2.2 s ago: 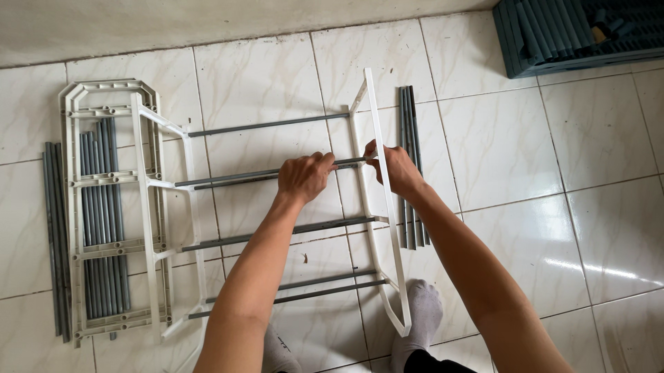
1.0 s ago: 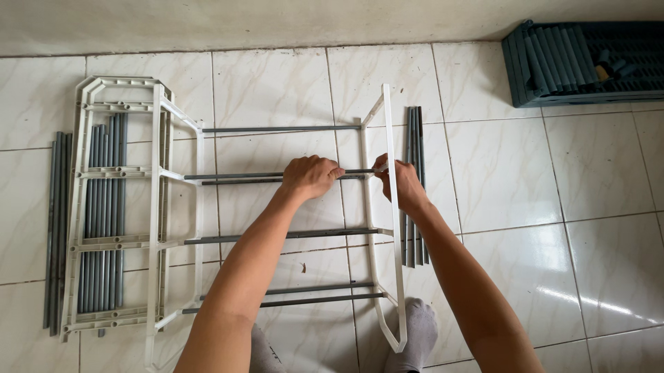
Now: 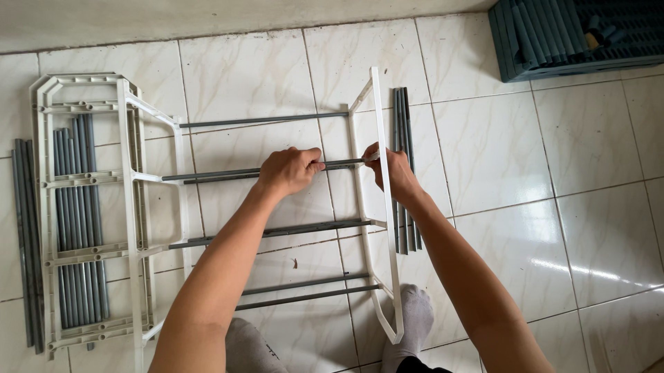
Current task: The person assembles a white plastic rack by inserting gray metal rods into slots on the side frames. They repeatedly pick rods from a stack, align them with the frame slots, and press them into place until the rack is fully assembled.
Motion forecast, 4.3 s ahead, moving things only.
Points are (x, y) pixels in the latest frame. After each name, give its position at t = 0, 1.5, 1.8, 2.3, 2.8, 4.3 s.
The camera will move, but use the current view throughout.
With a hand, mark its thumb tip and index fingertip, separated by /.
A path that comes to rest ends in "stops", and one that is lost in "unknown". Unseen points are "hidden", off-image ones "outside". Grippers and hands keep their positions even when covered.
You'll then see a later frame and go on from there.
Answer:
white plastic rack with gray rods: (265, 207) (266, 218) (270, 232) (270, 232) (279, 232) (283, 232)
gray metal rod: (264, 170) (263, 176) (264, 184) (264, 184) (274, 180) (283, 175)
left hand: (321, 164)/(313, 169) (309, 172)/(302, 167) (271, 174)/(273, 158) (136, 214)/(118, 189) (142, 210)/(113, 192) (140, 222)/(101, 195)
right hand: (370, 159)/(369, 157) (393, 156)/(379, 140) (380, 119)/(369, 100) (210, 179)/(191, 161) (181, 212)/(172, 195) (183, 211)/(190, 207)

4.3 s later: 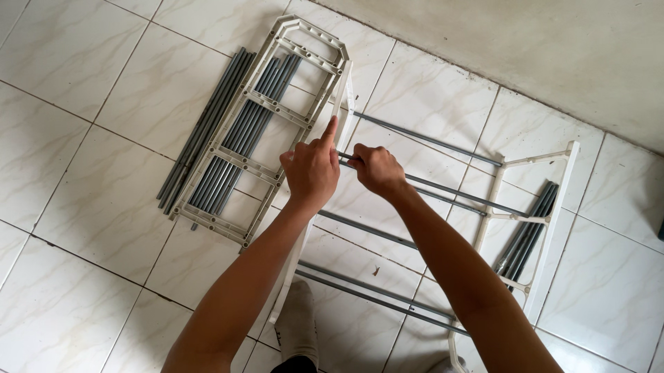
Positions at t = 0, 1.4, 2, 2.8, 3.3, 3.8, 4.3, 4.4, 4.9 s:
right hand: (352, 162)/(358, 163) (365, 164)/(377, 166) (362, 165)/(363, 166) (361, 165)/(368, 164) (363, 162)/(371, 164) (361, 164)/(371, 165) (369, 168)/(375, 170) (368, 168)/(374, 169) (374, 167)/(375, 170)

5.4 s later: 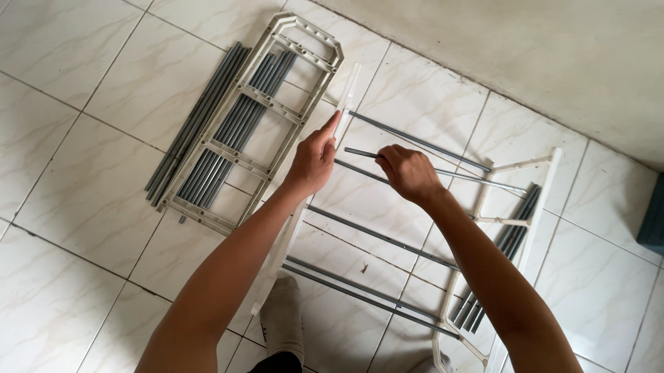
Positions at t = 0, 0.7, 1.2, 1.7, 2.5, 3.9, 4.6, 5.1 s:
white plastic rack with gray rods: (392, 224) (404, 214) (404, 214) (398, 220) (390, 190) (389, 182) (392, 174) (394, 169)
gray metal rod: (436, 170) (520, 135) (644, 178) (621, 224) (507, 244) (544, 256) stops
gray metal rod: (390, 240) (390, 240) (390, 240) (390, 240) (390, 240) (401, 203) (404, 194) (404, 189)
left hand: (331, 142)/(337, 109) (413, 165)/(392, 176) (546, 226)/(530, 217) (541, 270)/(542, 226) (514, 244)/(530, 199) (446, 231)/(449, 223) (453, 217)/(450, 214) (458, 216)/(458, 209)
right hand: (379, 161)/(383, 160) (438, 160)/(417, 154) (614, 167)/(618, 158) (587, 225)/(582, 224) (484, 245)/(492, 246) (484, 248)/(485, 241) (505, 242)/(494, 227) (493, 234)/(491, 226)

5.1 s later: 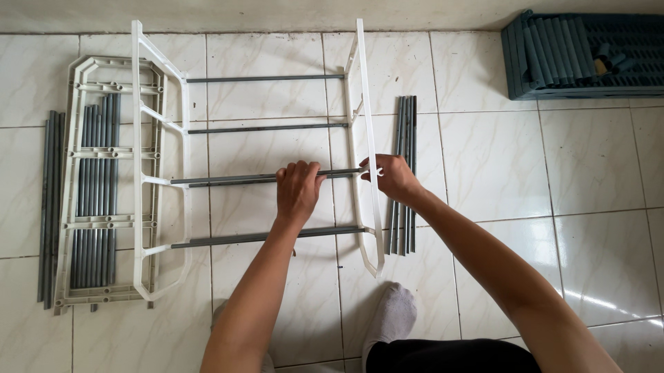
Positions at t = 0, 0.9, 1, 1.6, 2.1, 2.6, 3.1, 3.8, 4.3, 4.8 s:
white plastic rack with gray rods: (265, 157) (267, 162) (265, 161) (263, 147) (259, 158) (259, 160) (263, 165) (259, 179) (242, 190) (246, 188)
gray metal rod: (267, 177) (269, 184) (268, 182) (264, 168) (263, 178) (262, 180) (265, 185) (261, 190) (256, 202) (266, 191)
left hand: (324, 176)/(318, 170) (323, 178)/(315, 181) (324, 179)/(315, 180) (322, 171)/(313, 175) (323, 173)/(313, 178) (331, 179)/(321, 172) (328, 175)/(320, 178) (312, 184)/(315, 167) (187, 191)/(185, 166) (157, 198)/(145, 193)
right hand: (366, 174)/(361, 166) (366, 175)/(365, 171) (366, 175)/(367, 171) (365, 168)/(363, 167) (366, 169)/(363, 165) (361, 173)/(362, 169) (366, 173)/(369, 168) (382, 150)/(374, 146) (256, 160)/(242, 153) (187, 217)/(176, 199)

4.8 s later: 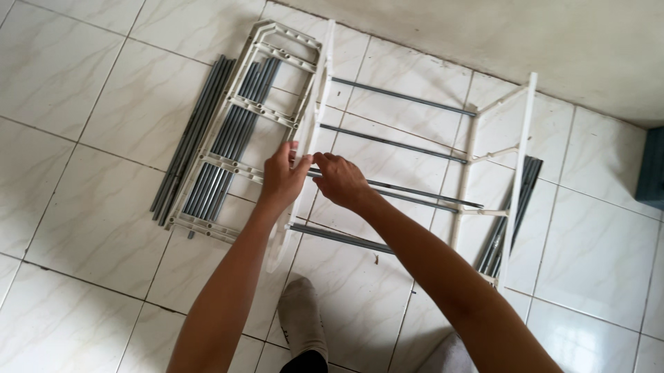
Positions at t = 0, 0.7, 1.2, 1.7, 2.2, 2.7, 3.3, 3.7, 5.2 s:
white plastic rack with gray rods: (394, 178) (388, 171) (391, 176) (388, 175) (391, 176) (387, 175) (383, 182) (381, 184) (412, 191)
gray metal rod: (394, 188) (398, 178) (394, 183) (394, 181) (399, 182) (393, 185) (398, 191) (397, 171) (570, 144)
left hand: (309, 155)/(297, 147) (304, 151)/(301, 124) (306, 153)/(304, 127) (302, 152)/(300, 125) (303, 154)/(299, 127) (301, 154)/(299, 127) (300, 156)/(297, 129) (300, 157)/(298, 130) (539, 192)/(523, 188)
right hand: (316, 181)/(315, 162) (310, 170)/(315, 171) (310, 170)/(314, 168) (322, 175)/(327, 173) (328, 172)/(330, 176) (328, 180)/(336, 177) (339, 177)/(341, 180) (337, 179)/(342, 174) (568, 158)/(588, 137)

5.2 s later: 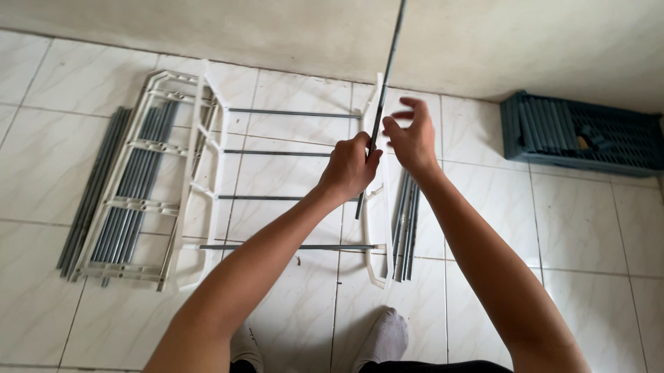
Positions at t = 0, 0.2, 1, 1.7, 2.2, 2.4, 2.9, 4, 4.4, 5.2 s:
white plastic rack with gray rods: (288, 181) (288, 181) (288, 176) (291, 171) (291, 170) (292, 170) (294, 173) (299, 155) (298, 139) (297, 135)
gray metal rod: (380, 107) (401, 115) (402, 194) (399, 203) stops
left hand: (380, 152)/(369, 153) (399, 159)/(390, 159) (393, 184)/(394, 156) (396, 183)/(398, 164) (396, 183)/(398, 163) (396, 183)/(398, 163) (401, 184)/(399, 161) (338, 217)/(327, 217) (336, 201)/(327, 203) (336, 195)/(332, 190)
right hand: (388, 119)/(399, 100) (402, 129)/(400, 125) (398, 196)/(403, 195) (395, 211)/(403, 209) (400, 212)/(417, 192) (400, 212)/(413, 190) (402, 210)/(413, 188) (384, 150)/(391, 138) (377, 150)/(391, 137) (387, 197)/(381, 187)

